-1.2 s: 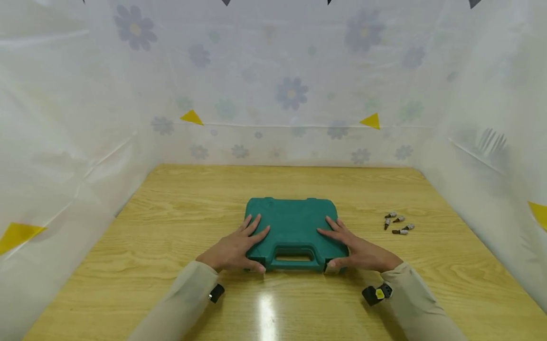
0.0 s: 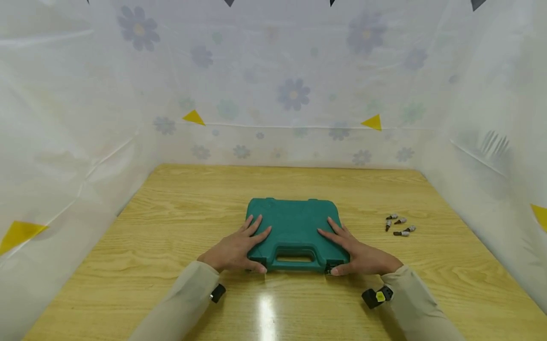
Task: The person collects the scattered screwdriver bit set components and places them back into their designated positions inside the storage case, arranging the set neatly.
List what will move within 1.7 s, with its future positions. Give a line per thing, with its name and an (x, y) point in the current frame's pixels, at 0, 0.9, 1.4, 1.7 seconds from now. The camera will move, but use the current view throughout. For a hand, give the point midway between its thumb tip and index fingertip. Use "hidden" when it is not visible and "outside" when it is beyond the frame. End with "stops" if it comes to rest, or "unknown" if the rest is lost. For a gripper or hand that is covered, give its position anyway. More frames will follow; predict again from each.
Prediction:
left hand: (271, 250) (271, 249) (266, 254) (259, 261)
right hand: (328, 249) (329, 250) (332, 252) (338, 257)

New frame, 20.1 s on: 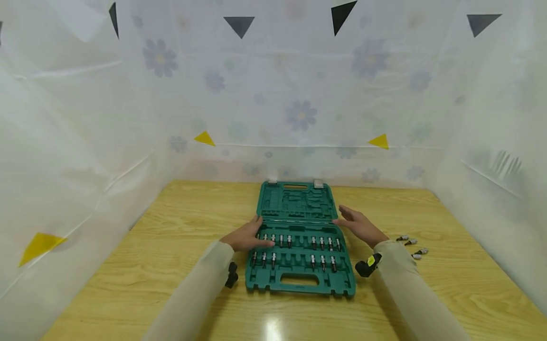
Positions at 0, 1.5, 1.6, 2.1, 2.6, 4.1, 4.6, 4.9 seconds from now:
left hand: (271, 229) (262, 254) (261, 256) unknown
right hand: (339, 211) (378, 223) (381, 223) (394, 229) (406, 233) (424, 247) (421, 251) (418, 253)

